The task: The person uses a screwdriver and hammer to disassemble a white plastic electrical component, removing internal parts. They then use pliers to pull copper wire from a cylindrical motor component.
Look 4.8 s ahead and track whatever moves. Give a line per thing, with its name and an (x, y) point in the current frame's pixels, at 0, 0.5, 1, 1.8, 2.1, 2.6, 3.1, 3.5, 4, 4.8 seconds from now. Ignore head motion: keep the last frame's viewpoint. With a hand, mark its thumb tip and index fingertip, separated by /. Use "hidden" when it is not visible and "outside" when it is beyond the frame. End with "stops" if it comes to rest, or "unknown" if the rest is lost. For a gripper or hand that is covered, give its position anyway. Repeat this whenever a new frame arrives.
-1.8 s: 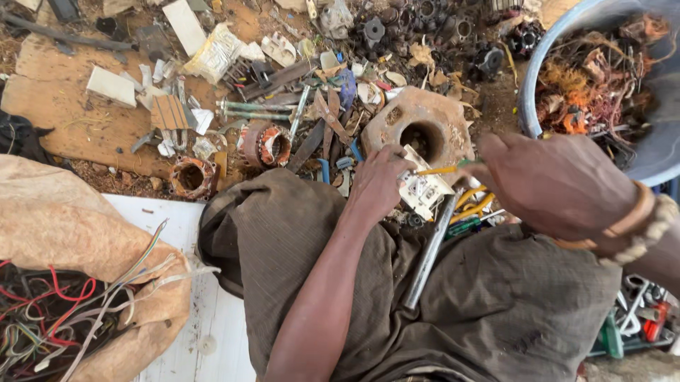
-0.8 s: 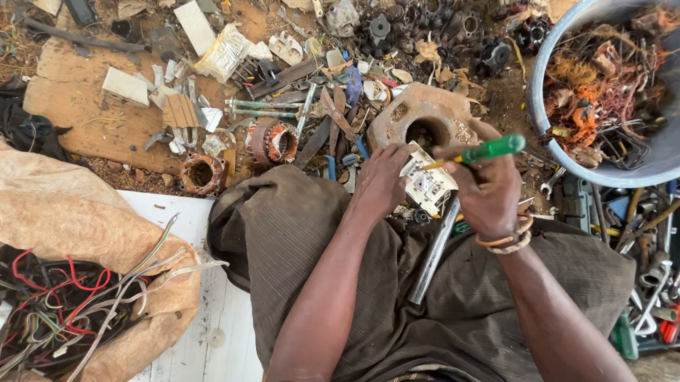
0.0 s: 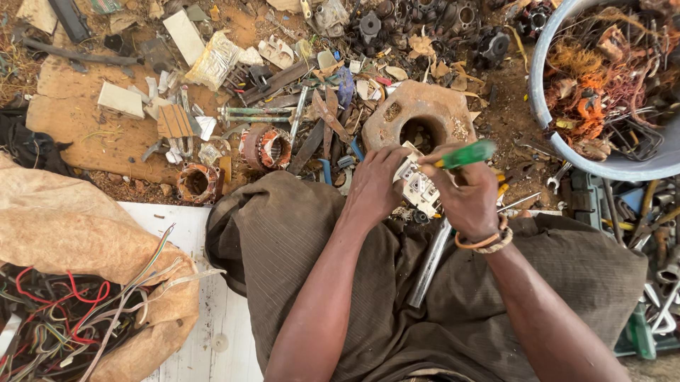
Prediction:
green-handled screwdriver: (446, 161) (457, 171) (445, 177) (451, 180) (455, 180) (461, 183) (459, 185) (462, 185) (455, 184) (464, 178)
left hand: (399, 185)/(407, 151) (408, 175)/(406, 168) (409, 171)/(402, 168) (397, 179)/(398, 171) (406, 189)/(408, 171) (401, 186)/(400, 173) (404, 196)/(400, 180) (397, 195)/(398, 180) (379, 186)/(382, 172) (422, 192)/(414, 165)
right hand: (424, 164)/(427, 157) (445, 193)/(459, 198) (437, 199)/(438, 194) (435, 198)/(437, 195) (439, 199)/(440, 199) (443, 202)/(443, 201) (441, 204)/(443, 201) (443, 205)/(445, 201) (439, 205)/(439, 203) (446, 199)/(446, 196)

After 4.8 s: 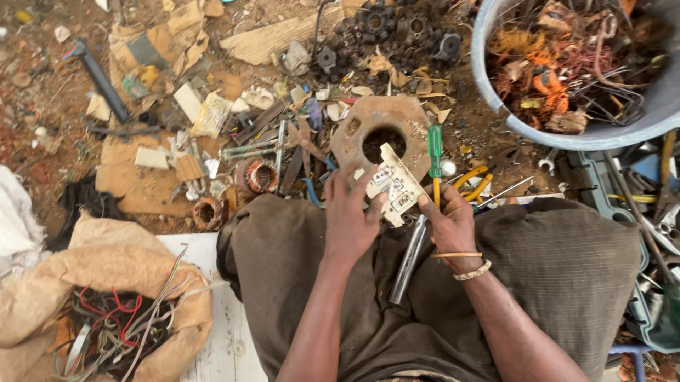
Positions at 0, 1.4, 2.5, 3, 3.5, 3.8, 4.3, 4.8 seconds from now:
green-handled screwdriver: (436, 174) (432, 181) (439, 180) (442, 179) (427, 183) (428, 183) (421, 181) (476, 160)
white plastic socket housing: (394, 187) (398, 190) (389, 187) (393, 183) (383, 193) (383, 191) (379, 192) (390, 176)
left hand: (382, 193)/(374, 170) (398, 193)/(391, 184) (383, 215)/(359, 193) (381, 222)/(374, 201) (371, 208)/(376, 198) (379, 210)/(375, 189) (382, 205)/(384, 192) (391, 178)/(383, 175)
right hand: (420, 197)/(422, 194) (416, 203)/(419, 198) (421, 200)/(424, 198) (422, 197)/(426, 194) (411, 202)/(416, 199) (410, 202)/(415, 198) (408, 201)/(413, 197) (463, 169)/(465, 166)

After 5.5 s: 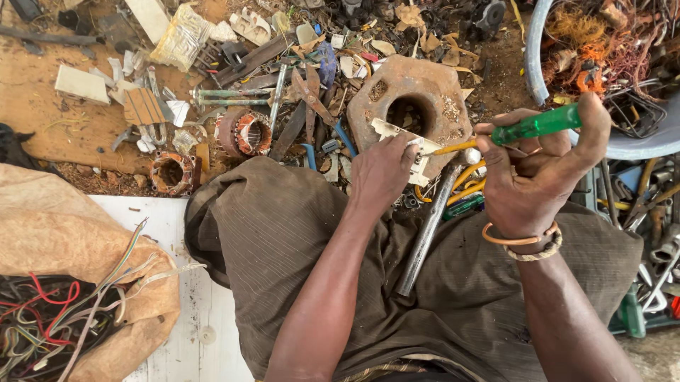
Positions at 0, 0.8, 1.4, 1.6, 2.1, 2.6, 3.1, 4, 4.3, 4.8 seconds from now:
green-handled screwdriver: (497, 137) (486, 140) (484, 138) (486, 139) (491, 146) (484, 139) (487, 136) (498, 165) (452, 165) (455, 171)
white plastic socket housing: (409, 150) (407, 150) (407, 149) (407, 149) (408, 148) (406, 149) (407, 147) (402, 145) (432, 156) (431, 160)
left hand: (414, 147)/(405, 143) (423, 149)/(410, 138) (424, 149)/(410, 138) (424, 149)/(412, 139) (419, 145)/(412, 137) (418, 147)/(412, 138) (402, 154)/(415, 135) (421, 158)/(418, 146) (438, 179)/(440, 167) (447, 180)/(433, 175)
right hand: (484, 132)/(583, 109) (474, 137)/(560, 112) (471, 139)/(553, 114) (474, 139)/(551, 114) (562, 123)/(524, 150) (494, 143)/(491, 130) (448, 137)/(467, 117) (476, 171)/(476, 169) (442, 180)/(438, 169) (430, 184)/(436, 190)

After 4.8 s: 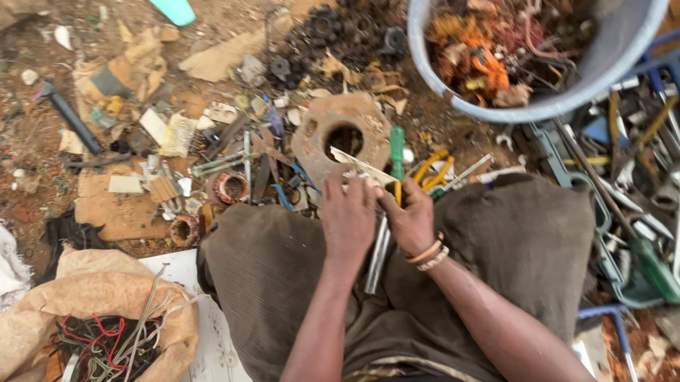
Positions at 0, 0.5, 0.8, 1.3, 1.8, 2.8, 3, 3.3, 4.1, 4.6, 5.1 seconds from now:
green-handled screwdriver: (397, 173) (401, 177) (402, 176) (413, 165) (409, 169) (401, 171) (404, 169) (406, 168) (397, 174) (415, 170) (408, 165)
white plastic socket housing: (363, 170) (369, 168) (370, 168) (375, 168) (372, 174) (362, 178) (361, 176) (362, 177) (360, 194) (365, 195) (368, 179)
small white terminal insert: hidden hidden hidden hidden hidden hidden hidden hidden (359, 194) (332, 196) (330, 197)
left hand: (372, 182)/(362, 182) (371, 187)/(364, 182) (365, 187)/(363, 189) (345, 183)/(348, 176) (359, 184)/(351, 177) (357, 192)/(348, 189) (342, 196)/(337, 191) outside (356, 200)/(348, 184) (322, 205)/(320, 194) (320, 211)/(321, 188)
right hand: (377, 190)/(386, 194) (378, 191)/(384, 189) (381, 187)/(387, 185) (396, 179)/(396, 178) (391, 184)/(394, 181) (385, 188)/(387, 182) (388, 185)/(390, 178) (390, 184)/(390, 176) (384, 192)/(384, 190) (396, 177)/(401, 181) (387, 178)/(393, 174)

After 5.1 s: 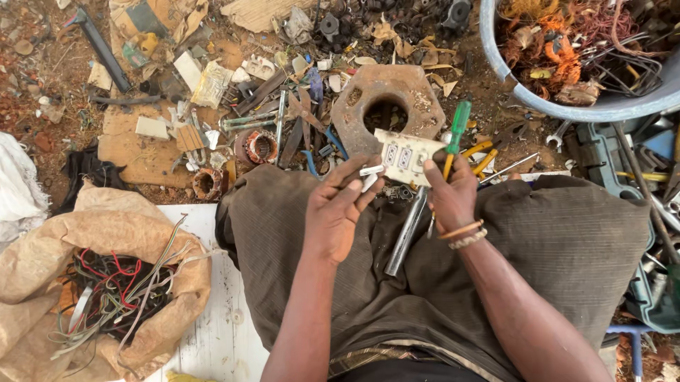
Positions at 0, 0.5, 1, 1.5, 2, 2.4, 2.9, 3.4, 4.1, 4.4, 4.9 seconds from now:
green-handled screwdriver: (452, 150) (448, 150) (432, 168) (434, 165) (442, 173) (446, 171) (453, 175) (444, 169) (484, 118) (494, 122) (494, 122)
white plastic socket housing: (409, 158) (392, 148) (392, 148) (392, 148) (392, 148) (392, 148) (392, 148) (392, 148) (392, 148) (402, 147) (460, 78)
steel ball-peen hammer: (416, 210) (416, 210) (416, 210) (416, 210) (416, 210) (416, 210) (416, 210) (416, 210) (416, 210) (416, 210) (430, 203)
small white terminal insert: (372, 170) (390, 174) (401, 183) (406, 187) (408, 190) (407, 192) (405, 189) (403, 192) (339, 125) (344, 126) (356, 128)
small white terminal insert: (369, 183) (376, 182) (399, 194) (399, 204) (403, 207) (397, 213) (397, 206) (398, 209) hidden hidden hidden
left hand: (360, 183)/(364, 159) (383, 188)/(378, 165) (394, 192)/(396, 175) (396, 193)/(401, 179) (399, 197)/(396, 175) (396, 204)/(394, 179) (395, 195)/(395, 176) (397, 199)/(400, 180) (336, 136)/(333, 128) (344, 134)/(341, 125) (349, 136)/(351, 129)
right hand: (426, 161)/(433, 157) (439, 161)/(432, 167) (412, 184)/(412, 175) (420, 181)/(412, 178) (411, 191)/(415, 181) (412, 191)/(412, 181) (417, 188)/(414, 180) (417, 189)/(416, 180) (460, 134)/(475, 103) (425, 166)/(413, 132) (433, 181)/(440, 187)

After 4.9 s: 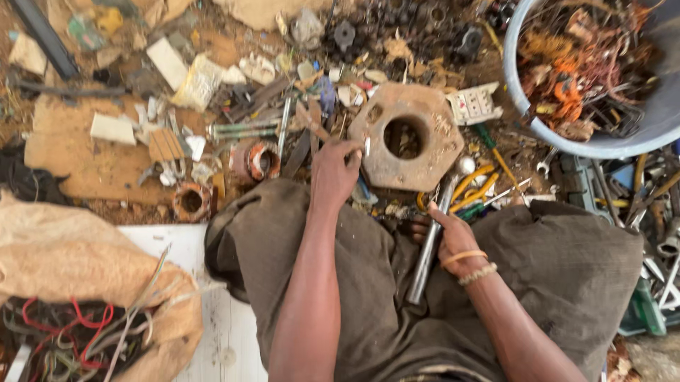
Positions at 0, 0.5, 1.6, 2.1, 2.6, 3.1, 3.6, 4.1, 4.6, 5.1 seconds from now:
steel ball-peen hammer: (438, 225) (462, 232) (438, 239) (405, 213) (416, 208) (410, 218) (438, 235) (443, 251) stops
small white terminal insert: (367, 146) (369, 152) (375, 156) (373, 158) (374, 154) (370, 156) (374, 156) (401, 175) (395, 164) (376, 151)
left hand: (359, 154)/(360, 147) (361, 154)/(359, 146) (362, 157)/(355, 147) (366, 159)/(355, 145) (364, 156)/(353, 144) (366, 159)/(353, 145) (369, 154)/(369, 146) (392, 171)/(395, 161) (383, 169)/(382, 158) (365, 159)/(362, 152)
right hand: (433, 201)/(435, 206) (459, 212)/(452, 212) (443, 226)/(435, 232) (410, 204)/(412, 217) (420, 202)/(420, 213) (415, 209)/(413, 220) (444, 210)/(432, 227) (409, 183)/(415, 162) (403, 159)/(404, 149) (410, 164)/(424, 147)

